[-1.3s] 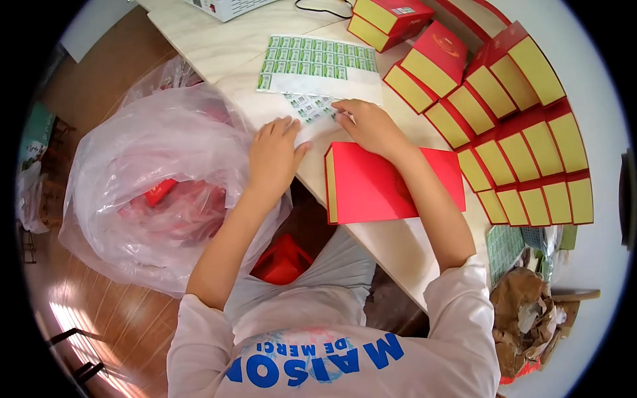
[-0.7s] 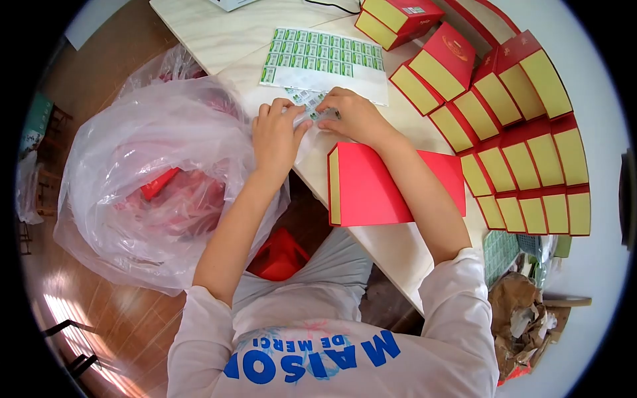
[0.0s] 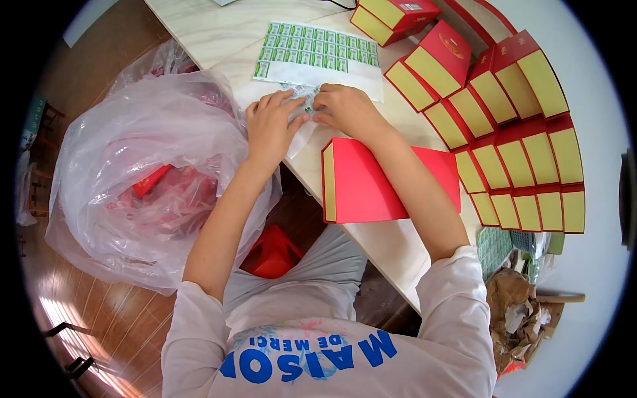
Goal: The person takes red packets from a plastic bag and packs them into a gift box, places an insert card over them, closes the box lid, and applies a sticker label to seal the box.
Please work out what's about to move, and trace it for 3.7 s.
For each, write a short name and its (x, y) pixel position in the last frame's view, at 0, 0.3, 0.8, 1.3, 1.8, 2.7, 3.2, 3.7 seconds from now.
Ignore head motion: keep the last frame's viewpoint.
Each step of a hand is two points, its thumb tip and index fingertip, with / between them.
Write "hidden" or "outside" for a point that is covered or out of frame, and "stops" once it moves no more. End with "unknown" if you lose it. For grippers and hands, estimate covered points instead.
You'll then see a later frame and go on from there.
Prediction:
red gift box: (388, 181) (388, 181) (388, 181) (388, 181) (387, 182) (391, 203) stops
small white and green sticker label: (310, 109) (309, 109) (343, 75) (343, 158) (359, 164) (358, 197) (347, 197) (346, 197)
left hand: (305, 118)/(301, 99) (306, 122)/(299, 98) (310, 131)/(311, 96) (313, 176)/(337, 149) (329, 181)/(358, 153) (331, 185)/(340, 178) (324, 193)/(332, 186) (342, 209)/(336, 187)
right hand: (319, 120)/(321, 110) (315, 115)/(318, 111) (348, 74)/(352, 71) (342, 186)/(342, 171) (365, 175)/(372, 159) (370, 188)/(370, 182) (356, 192)/(353, 169) (355, 194)/(353, 171)

